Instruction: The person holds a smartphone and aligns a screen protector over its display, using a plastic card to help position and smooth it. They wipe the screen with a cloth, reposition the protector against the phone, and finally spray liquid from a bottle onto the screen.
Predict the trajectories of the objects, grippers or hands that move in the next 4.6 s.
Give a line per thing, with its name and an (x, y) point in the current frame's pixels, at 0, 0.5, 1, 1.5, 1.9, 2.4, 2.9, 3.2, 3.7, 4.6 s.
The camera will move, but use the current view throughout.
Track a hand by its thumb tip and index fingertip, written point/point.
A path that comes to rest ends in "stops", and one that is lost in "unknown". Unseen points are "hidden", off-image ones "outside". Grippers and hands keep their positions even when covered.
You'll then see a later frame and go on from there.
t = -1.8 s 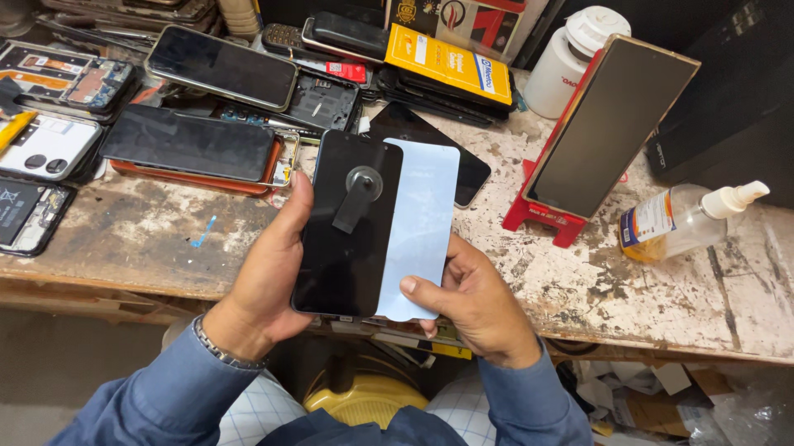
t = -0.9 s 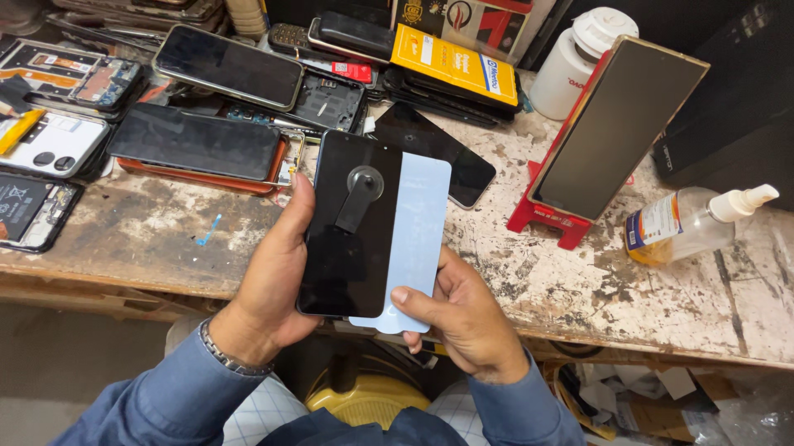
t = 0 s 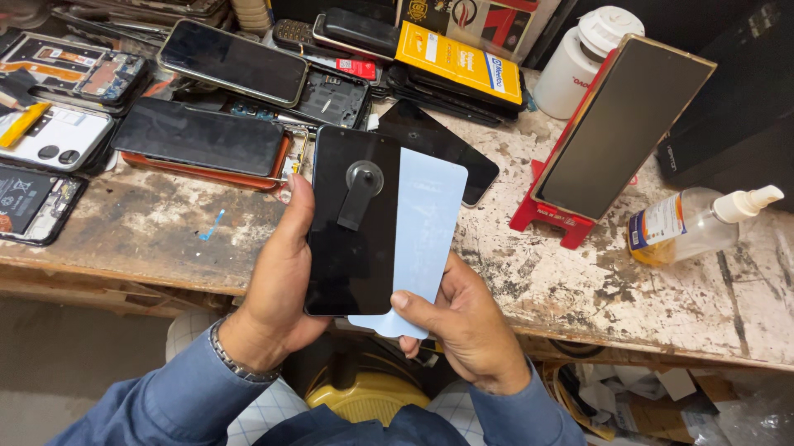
blue-edged smartphone with suction cup: (354, 222) (353, 220) (350, 219) (345, 219) (340, 219) (337, 219) (333, 217) (336, 211) (327, 212) (319, 212)
light blue plastic card: (421, 243) (422, 245) (427, 251) (432, 255) (436, 257) (438, 260) (435, 253) (435, 243) (438, 258) (440, 272)
left hand: (296, 177)/(381, 182) (292, 177)/(372, 175) (286, 179)/(370, 184) (273, 185)/(375, 192) (265, 188)/(368, 190) (258, 191)/(363, 189) (262, 191)/(360, 181) (262, 186)/(361, 174) (249, 193)/(354, 179) (238, 204)/(339, 174)
right hand: (397, 296)/(394, 257) (395, 298)/(395, 255) (391, 302)/(392, 270) (384, 303)/(403, 230) (387, 305)/(399, 245) (382, 309)/(398, 242) (387, 305)/(399, 236) (393, 295)/(395, 229) (384, 300)/(396, 254) (378, 310)/(383, 290)

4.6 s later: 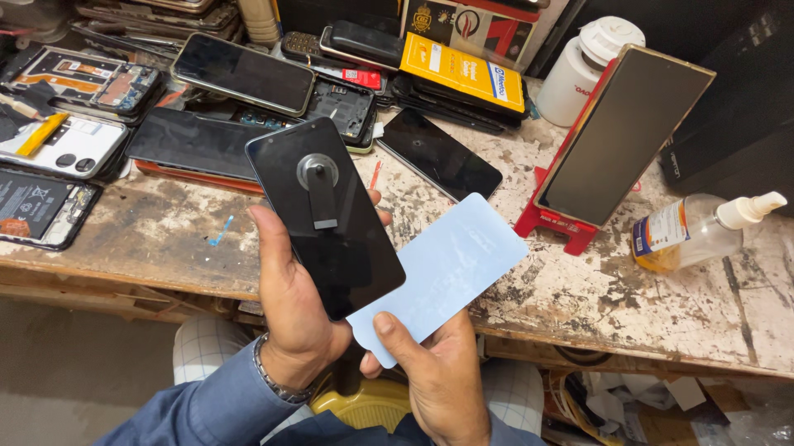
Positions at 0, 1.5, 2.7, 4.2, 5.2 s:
blue-edged smartphone with suction cup: (325, 218) (338, 227) (350, 244) (417, 309) (418, 324)
light blue plastic card: (444, 278) (441, 240) (444, 228) (462, 231) (452, 238)
left hand: (247, 210)/(344, 181) (265, 200)/(370, 201) (286, 218)/(374, 211) (359, 235)/(461, 282) (379, 251)/(447, 316)
right hand: (382, 316)/(388, 295) (426, 291)/(430, 241) (426, 274)/(423, 251) (498, 223)/(488, 214) (482, 228)/(477, 226)

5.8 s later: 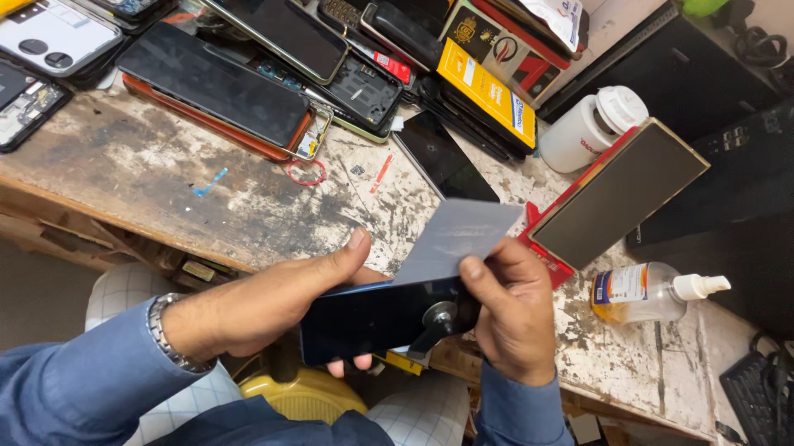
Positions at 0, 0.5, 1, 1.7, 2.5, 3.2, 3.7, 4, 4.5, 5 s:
blue-edged smartphone with suction cup: (390, 322) (387, 309) (366, 297) (337, 357) (322, 409) (314, 417) (302, 419) (291, 411) (276, 404) (270, 394)
light blue plastic card: (449, 251) (474, 232) (477, 220) (416, 256) (390, 305) (375, 311) (467, 265) (467, 245) stops
left hand: (358, 237)/(410, 315) (351, 242)/(394, 312) (343, 251)/(394, 282) (298, 309)/(363, 306) (316, 352)/(326, 317) (323, 349)/(320, 328) (313, 332)/(315, 331) (294, 321)/(299, 324) (264, 312)/(274, 314) (227, 351)/(286, 293)
right hand: (471, 264)/(466, 245) (496, 243)/(487, 212) (495, 224)/(485, 196) (435, 288)/(426, 265) (405, 327)/(400, 323) (390, 334)/(389, 333) (484, 283)/(500, 264) (483, 271)/(517, 253) outside/(326, 400) (277, 401)/(314, 382)

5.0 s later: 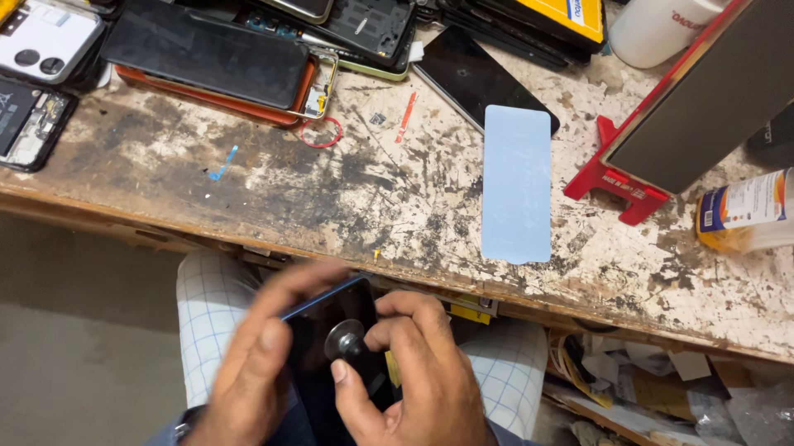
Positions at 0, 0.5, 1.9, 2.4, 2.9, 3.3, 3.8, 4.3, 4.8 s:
blue-edged smartphone with suction cup: (333, 362) (334, 354) (354, 341) (371, 299) (394, 242) (419, 182) (407, 187) (406, 179) (413, 183)
left hand: (279, 329)/(332, 263) (261, 331)/(348, 277) (292, 355)/(335, 301) unknown
right hand: (342, 367)/(375, 346) (334, 369)/(373, 348) (358, 368)/(391, 361) unknown

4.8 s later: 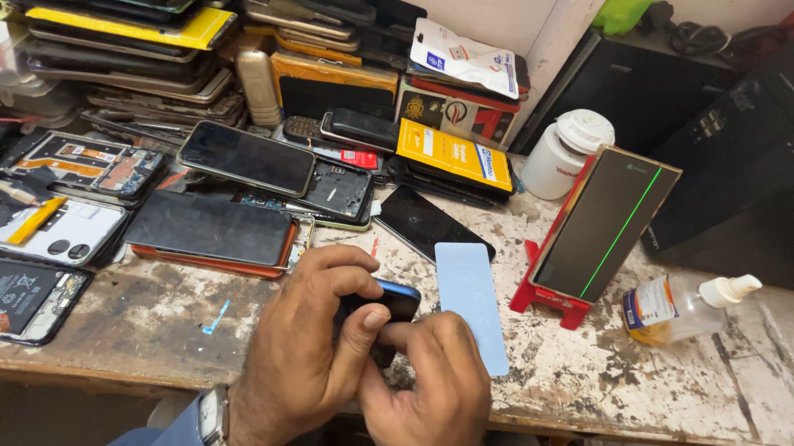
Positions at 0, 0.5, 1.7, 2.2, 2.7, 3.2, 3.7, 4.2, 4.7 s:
blue-edged smartphone with suction cup: (382, 316) (380, 339) (314, 331) (318, 319) (321, 320) (315, 321) (314, 322) (302, 345) (321, 333)
light blue plastic card: (471, 306) (471, 306) (710, 332) (722, 324) (726, 301) outside (764, 301) (761, 314) (759, 303)
left hand: (379, 310)/(368, 284) (364, 324)/(353, 314) (289, 296)/(281, 308) (293, 294)/(287, 296) (293, 289)/(292, 306) (298, 289)/(289, 292) (295, 290)/(291, 285) (284, 308)/(285, 304) (296, 314)/(292, 312)
right hand: (362, 345)/(388, 336) (373, 375)/(401, 359) (694, 347)/outside (720, 295)/(743, 271) (728, 306)/(714, 282) outside (715, 278)/(746, 253) (714, 282)/(726, 264) (709, 261)/(723, 257)

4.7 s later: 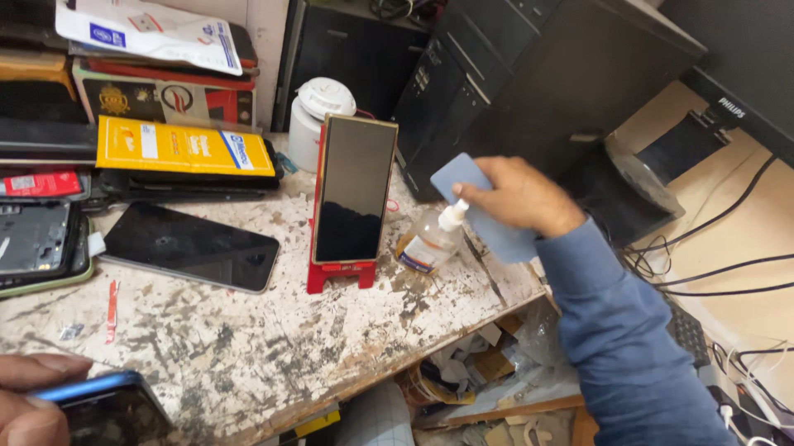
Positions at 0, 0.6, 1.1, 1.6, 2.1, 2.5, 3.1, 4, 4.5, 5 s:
blue-edged smartphone with suction cup: (112, 413) (103, 428) (158, 387) (160, 384) (157, 385) (159, 383) (160, 376) (159, 375) (158, 372) (169, 371)
light blue plastic card: (486, 211) (479, 226) (487, 153) (272, 316) (235, 343) (255, 357) (258, 357) (245, 372) (233, 371) (237, 382)
left hand: (54, 411)/(48, 411) (56, 407)/(51, 386) (94, 390)/(110, 365) (103, 373)/(123, 349) (102, 370)/(121, 340) (109, 363)/(124, 338) (110, 360)/(121, 339) (108, 353)/(118, 331) (103, 353)/(119, 329) (127, 340)/(122, 333)
right hand: (456, 188)/(464, 182) (454, 199)/(454, 197) (497, 148)/(496, 129) (285, 304)/(293, 259) (238, 341)/(236, 296) (261, 345)/(252, 297) (265, 359)/(265, 334) (251, 358)/(252, 327) (242, 351)/(238, 334) (245, 364)/(234, 348)

